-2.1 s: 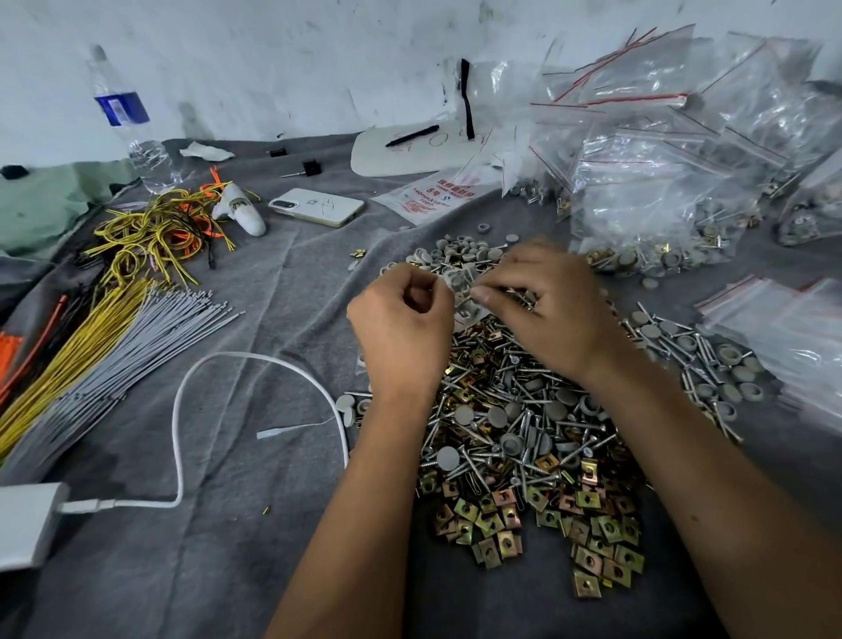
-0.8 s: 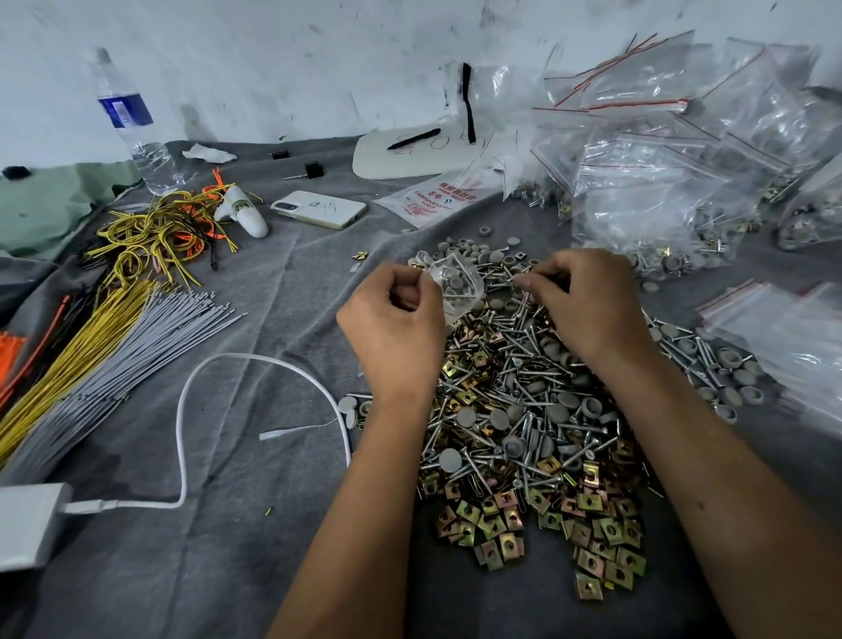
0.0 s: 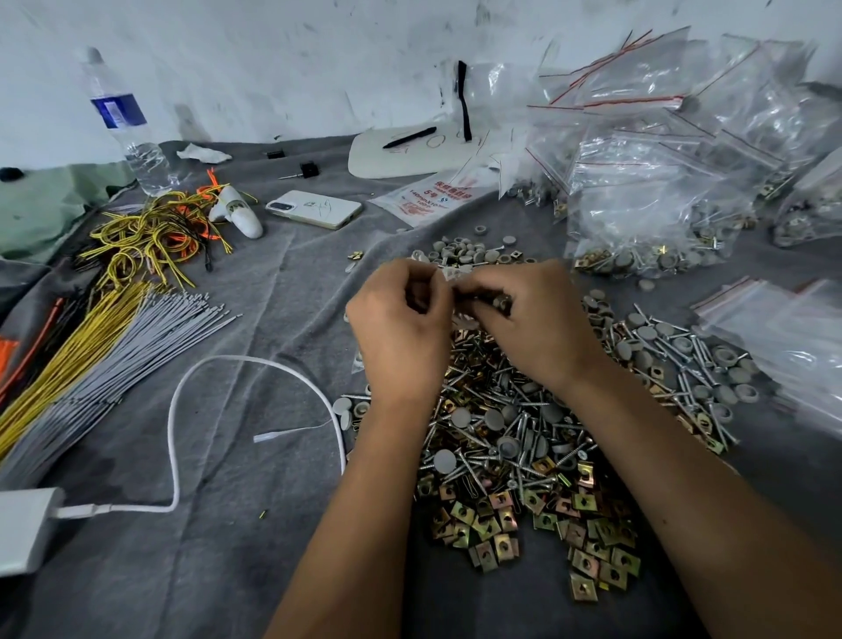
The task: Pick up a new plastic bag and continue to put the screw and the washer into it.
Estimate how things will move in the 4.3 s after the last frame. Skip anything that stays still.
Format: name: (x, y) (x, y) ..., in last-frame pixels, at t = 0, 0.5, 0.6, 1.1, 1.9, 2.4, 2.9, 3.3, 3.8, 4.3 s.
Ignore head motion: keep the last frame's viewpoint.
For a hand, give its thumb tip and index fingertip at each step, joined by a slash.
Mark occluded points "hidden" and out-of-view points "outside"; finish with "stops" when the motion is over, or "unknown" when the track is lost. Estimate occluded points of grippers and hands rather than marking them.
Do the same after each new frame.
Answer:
small clear zip bag: (455, 292) (450, 285) (451, 287) (461, 301) (456, 293) (448, 287) (444, 287) (429, 277) (395, 275) (350, 269)
silver screw: hidden hidden hidden (480, 282) (460, 295) hidden hidden hidden hidden hidden
left hand: (432, 277)/(441, 283) (417, 276)/(428, 284) (418, 277)/(428, 286) (434, 293)/(443, 298) (430, 288)/(439, 295) (413, 281)/(422, 288) (411, 283)/(422, 291) (398, 281)/(408, 284) (364, 280)/(375, 281) (319, 262)/(331, 268)
right hand: (460, 300)/(449, 284) (487, 326)/(493, 313) (487, 326)/(493, 319) (489, 280)/(486, 270) (471, 302)/(470, 284) (487, 259)/(479, 250) (479, 280)/(465, 272) (500, 293)/(498, 281) (437, 330)/(431, 313) (443, 269)/(444, 266)

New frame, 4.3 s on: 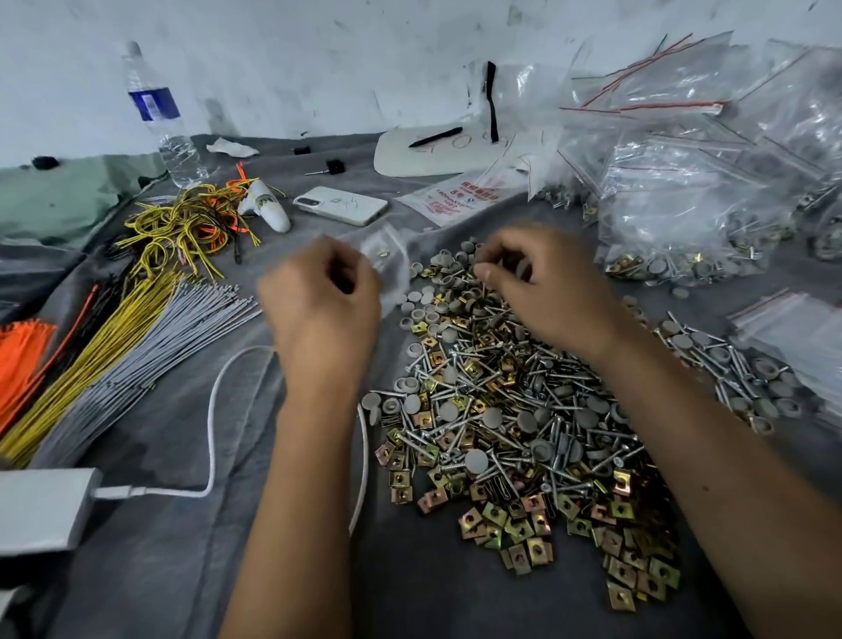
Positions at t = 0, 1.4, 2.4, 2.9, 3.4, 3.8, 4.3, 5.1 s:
small clear zip bag: (385, 266) (371, 285) (387, 285) (411, 293) (414, 293) (399, 283) (410, 288) (414, 290)
left hand: (355, 259)/(367, 264) (325, 283)/(337, 287) (345, 281)/(355, 287) (380, 277)/(389, 286) (384, 277)/(394, 284) (361, 276)/(371, 286) (378, 278)/(387, 287) (382, 275)/(389, 286)
right hand: (477, 269)/(477, 267) (432, 352)/(428, 334) (439, 319)/(440, 302) (433, 273)/(422, 265) (423, 288)/(429, 279) (448, 344)/(433, 335) (457, 312)/(443, 295) (479, 325)/(466, 309)

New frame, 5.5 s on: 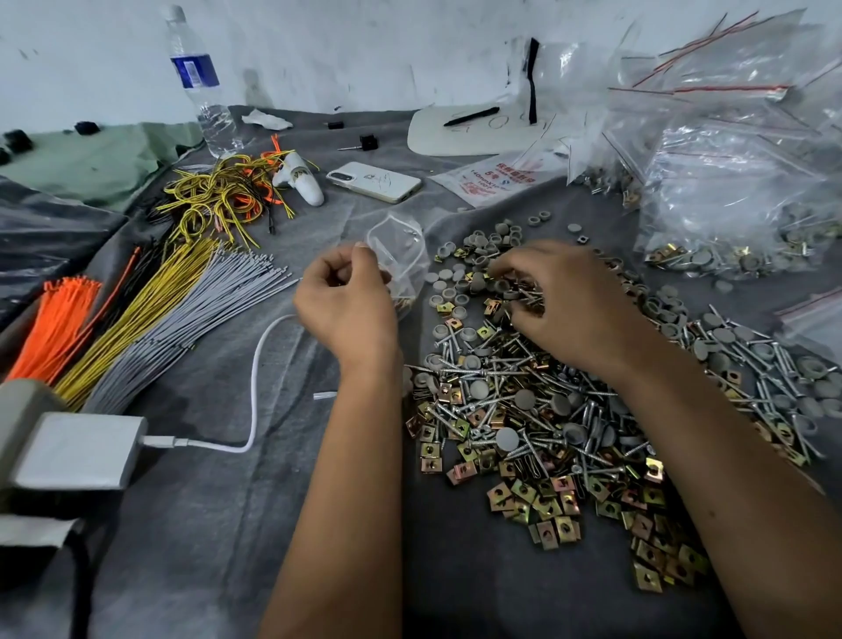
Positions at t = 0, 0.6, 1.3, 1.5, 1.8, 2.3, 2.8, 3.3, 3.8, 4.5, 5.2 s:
small clear zip bag: (399, 260) (393, 260) (395, 263) (395, 262) (396, 263) (432, 262) (434, 263) (434, 264) (465, 269) (605, 303) (609, 311)
left hand: (360, 257)/(369, 260) (357, 260)/(364, 263) (358, 261)/(366, 265) (356, 260)/(366, 265) (358, 264)/(367, 266) (393, 251)/(402, 259) (395, 252)/(403, 258) (394, 252)/(402, 259) (430, 253)/(437, 261) (585, 280)/(589, 291) (592, 284)/(596, 296)
right hand: (507, 311)/(487, 277) (441, 390)/(448, 378) (452, 373)/(447, 341) (420, 436)/(403, 418) (430, 447)/(420, 434) (453, 348)/(465, 344) (462, 428)/(441, 417) (469, 462)/(470, 456) (513, 395)/(511, 376) (708, 500)/(720, 461) (709, 356)/(704, 354)

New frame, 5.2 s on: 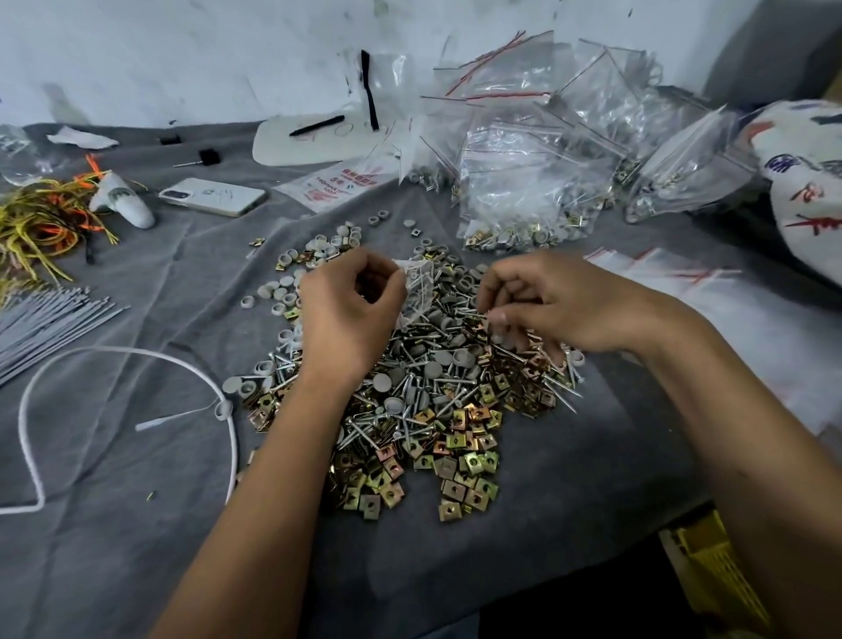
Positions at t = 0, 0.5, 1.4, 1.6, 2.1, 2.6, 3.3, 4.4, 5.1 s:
small clear zip bag: (414, 292) (416, 292) (417, 289) (413, 287) (413, 289) (418, 284) (408, 288) (399, 273) (393, 267)
silver screw: hidden hidden (489, 347) (468, 306) hidden hidden hidden hidden hidden
left hand: (397, 271)/(401, 281) (400, 273)/(404, 282) (402, 275)/(405, 285) (397, 267)/(399, 279) (403, 272)/(402, 280) (409, 290)/(413, 267) (392, 274)/(392, 258) (387, 271)/(388, 282) (372, 254)/(373, 273)
right hand: (491, 317)/(487, 316) (478, 378)/(469, 369) (491, 350)/(498, 354) (484, 297)/(482, 307) (428, 284)/(426, 284) (410, 268)/(414, 270) (417, 283)/(422, 277) (416, 264)/(422, 264) (447, 363)/(431, 344)

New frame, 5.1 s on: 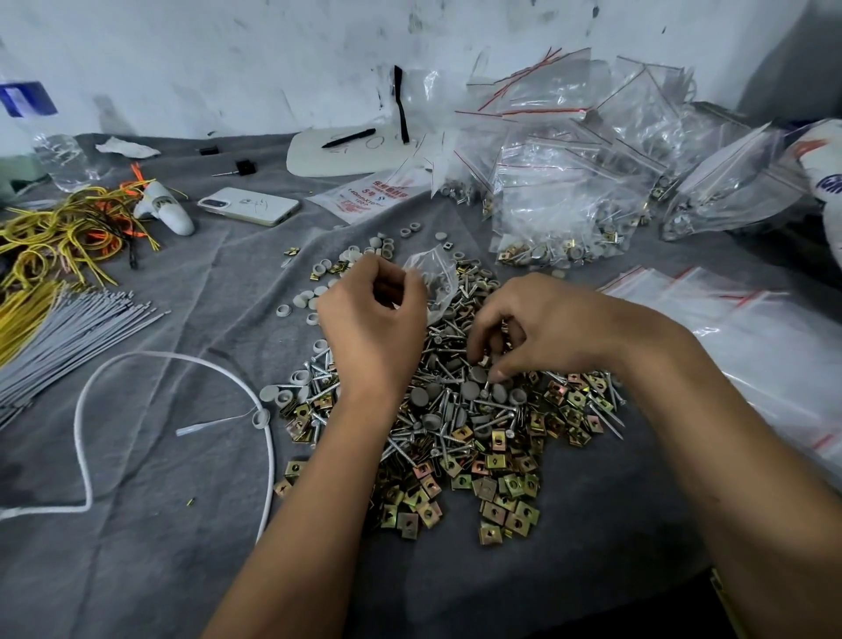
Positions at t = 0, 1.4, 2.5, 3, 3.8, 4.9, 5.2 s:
small clear zip bag: (433, 281) (434, 283) (421, 267) (406, 276) (379, 281) (398, 291) (400, 294)
left hand: (412, 268)/(413, 286) (424, 268)/(421, 288) (395, 314)/(398, 312) (347, 247)/(352, 258) (341, 205)/(326, 226) (397, 234)/(387, 239) (404, 250)/(394, 235)
right hand: (484, 379)/(468, 360) (449, 280)/(442, 282) (432, 177)/(425, 171) (442, 199)/(440, 192) (421, 207)/(414, 200) (408, 226)/(404, 219) (411, 237)/(414, 234)

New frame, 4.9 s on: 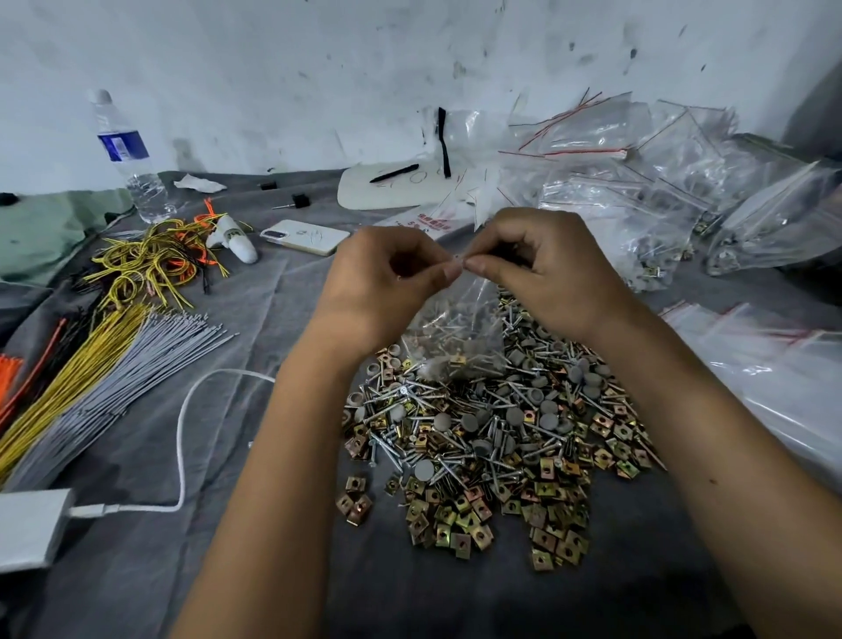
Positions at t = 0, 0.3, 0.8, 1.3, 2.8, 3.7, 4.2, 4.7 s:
small clear zip bag: (454, 324) (456, 327) (456, 332) (455, 330) (455, 335) (476, 302) (610, 238) (602, 216)
left hand: (455, 273)/(445, 277) (460, 287)/(453, 274) (451, 291)/(450, 292) (433, 302)/(428, 301) (429, 279)/(428, 292) (455, 246)/(451, 260) (571, 170)/(568, 189) (641, 239)/(619, 207)
right hand: (465, 266)/(463, 260) (468, 276)/(471, 273) (466, 284)/(458, 279) (489, 278)/(485, 274) (437, 284)/(439, 286) (504, 255)/(507, 252) (653, 181)/(669, 198) (628, 233)/(645, 230)

